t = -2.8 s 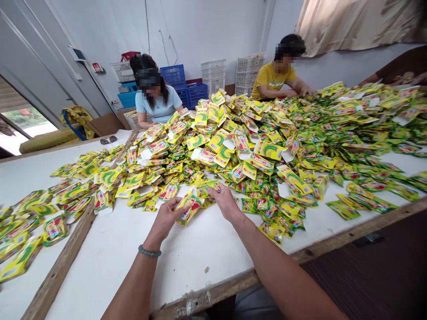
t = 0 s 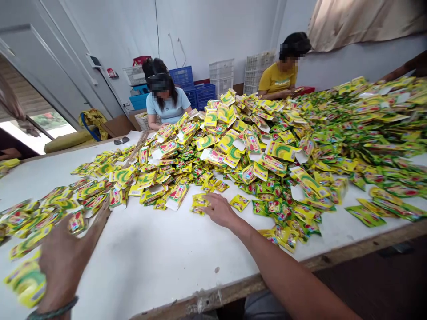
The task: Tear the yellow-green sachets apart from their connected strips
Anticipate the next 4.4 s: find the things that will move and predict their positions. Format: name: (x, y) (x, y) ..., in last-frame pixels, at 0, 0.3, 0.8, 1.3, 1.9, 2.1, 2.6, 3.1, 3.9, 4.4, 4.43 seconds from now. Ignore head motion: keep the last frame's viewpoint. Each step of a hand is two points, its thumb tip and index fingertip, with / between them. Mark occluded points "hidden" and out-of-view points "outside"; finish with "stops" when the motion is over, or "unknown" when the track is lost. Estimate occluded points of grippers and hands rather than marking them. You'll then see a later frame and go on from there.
bunch of yellow-green sachets: hidden hidden hidden hidden (205, 209) (206, 209) (202, 207) (201, 207) (197, 204) (207, 201) (207, 202)
right hand: (202, 206)/(202, 196) (236, 192)/(231, 189) (237, 184)/(234, 179) (211, 199)/(209, 198) (203, 218)/(204, 212) (205, 207)/(207, 202) (202, 201)/(200, 198) (203, 200)/(200, 193) (196, 202)/(198, 202) (205, 203)/(203, 199) (205, 202)/(203, 197)

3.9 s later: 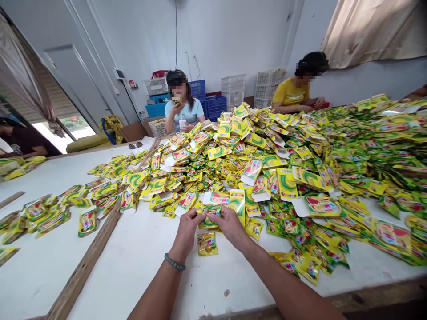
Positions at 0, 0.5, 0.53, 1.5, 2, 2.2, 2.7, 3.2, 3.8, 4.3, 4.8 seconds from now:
yellow-green carton: (187, 202) (191, 201) (191, 202) (203, 205) (203, 227) (208, 231) (206, 239) (204, 237) (204, 233) (205, 232) (152, 245)
bunch of yellow-green sachets: (209, 216) (219, 214) (219, 214) (215, 211) (221, 211) (223, 212) (219, 216) (216, 219) hidden hidden hidden
left hand: (205, 210)/(205, 210) (190, 210)/(190, 204) (190, 211)/(191, 205) (192, 203)/(196, 209) (208, 220)/(207, 219) (212, 221)/(215, 220) (214, 231)/(217, 228) (212, 229)/(216, 224) (213, 225)/(214, 217) (212, 223)/(213, 217) unknown
right hand: (209, 214)/(209, 213) (217, 215)/(215, 210) (217, 215)/(215, 208) (214, 219)/(209, 213) unknown

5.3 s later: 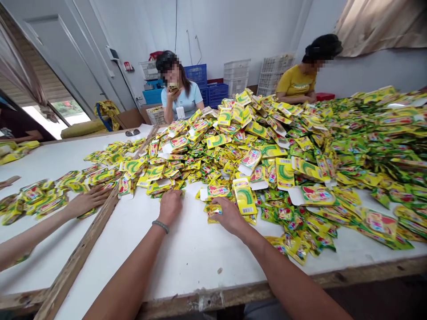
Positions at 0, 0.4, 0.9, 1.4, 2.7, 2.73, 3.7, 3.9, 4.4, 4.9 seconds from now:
yellow-green carton: (89, 239) (23, 252) (23, 252) (23, 252) (23, 252) (23, 252) hidden hidden hidden hidden
yellow-green carton: (217, 191) (217, 191) (217, 191) (217, 191) (217, 191) (217, 191) (207, 218) (204, 224) (210, 212) (210, 216)
bunch of yellow-green sachets: (213, 211) (215, 204) (209, 210) (210, 216) (213, 204) (213, 204) (222, 197) (218, 199) (227, 192) (220, 195)
left hand: (180, 196)/(184, 193) (200, 202)/(197, 201) (206, 206)/(206, 205) (212, 219)/(211, 211) (205, 197)/(200, 194) (206, 198)/(200, 194) unknown
right hand: (212, 215)/(212, 204) (213, 204)/(213, 200) (210, 205)/(211, 204) (208, 209)/(210, 200) (212, 204)/(209, 199) (211, 205)/(209, 201) (218, 193)/(217, 189) (215, 198)/(213, 191) (223, 189)/(222, 186) (215, 197)/(218, 194)

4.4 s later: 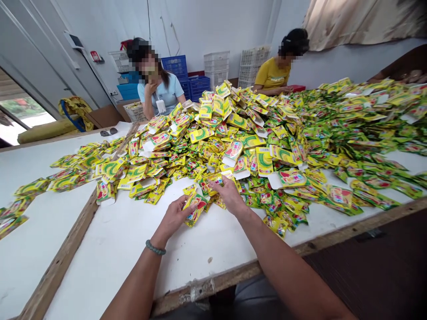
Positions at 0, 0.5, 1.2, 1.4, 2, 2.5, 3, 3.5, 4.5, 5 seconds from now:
yellow-green carton: (195, 206) (196, 210) (192, 207) (192, 211) (152, 203) hidden hidden hidden hidden hidden
yellow-green carton: (230, 180) (230, 180) (230, 180) (230, 180) (225, 180) (195, 210) (187, 210) (179, 209) (176, 210) (174, 210)
bunch of yellow-green sachets: (211, 185) (205, 188) (201, 194) hidden hidden hidden hidden hidden hidden hidden
bunch of yellow-green sachets: hidden hidden hidden hidden hidden hidden (222, 190) (200, 186) (188, 192) (182, 190)
left hand: (197, 204)/(196, 202) (200, 209)/(201, 203) (198, 207)/(198, 200) (200, 208)/(199, 199) (157, 198)/(154, 197) (181, 207)/(169, 203) (182, 208)/(178, 193) (182, 202)/(181, 199) (178, 203)/(176, 196) (175, 201)/(172, 195)
right hand: (207, 182)/(207, 180) (200, 190)/(203, 188) (200, 192)/(201, 197) (197, 196)/(201, 206) (213, 182)/(219, 179) (215, 200)/(217, 202) (225, 191)/(219, 187) (198, 188)/(197, 180) (206, 200)/(197, 192) (201, 196)/(198, 197)

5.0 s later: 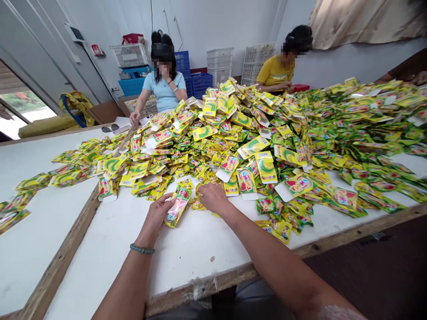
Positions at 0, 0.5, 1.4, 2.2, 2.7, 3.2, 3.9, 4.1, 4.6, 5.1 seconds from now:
yellow-green carton: (176, 208) (179, 210) (188, 215) (186, 218) hidden hidden hidden hidden hidden hidden
bunch of yellow-green sachets: (185, 188) (187, 195) (198, 198) hidden hidden hidden hidden hidden hidden hidden
bunch of yellow-green sachets: hidden hidden hidden hidden hidden (269, 203) (201, 201) (203, 199) (213, 198) (214, 195)
left hand: (178, 199)/(174, 193) (181, 199)/(179, 194) (193, 206)/(191, 198) (194, 210)/(194, 200) unknown
right hand: (203, 195)/(201, 195) (206, 185)/(203, 189) (195, 193)/(200, 194) (193, 200)/(190, 196) (204, 192)/(202, 194) (262, 203)/(272, 200) (199, 201)/(196, 194) (200, 200)/(199, 191) (209, 197)/(208, 192) (211, 193)/(212, 189)

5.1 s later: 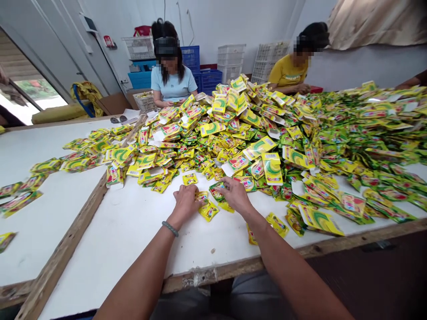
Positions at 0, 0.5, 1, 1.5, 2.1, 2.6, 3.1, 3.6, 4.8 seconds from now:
yellow-green carton: (245, 184) (245, 184) (243, 182) (199, 187) (198, 193) (196, 187) (208, 210) (205, 209) (53, 223)
bunch of yellow-green sachets: (218, 190) (212, 193) (258, 169) (233, 174) (227, 178) (228, 178) (218, 189) (213, 196) hidden
left hand: (203, 200)/(198, 194) (216, 197)/(208, 193) (232, 190)/(243, 179) (190, 186)/(186, 184) (190, 187)/(205, 180) (194, 190)/(195, 179) (211, 205)/(210, 199) (212, 205)/(210, 198) unknown
right hand: (216, 189)/(217, 185) (213, 187)/(215, 184) (258, 164)/(261, 162) (234, 173)/(235, 170) (228, 176)/(228, 173) (231, 173)/(233, 171) (218, 186)/(217, 182) (211, 191)/(206, 181) (210, 188)/(204, 183)

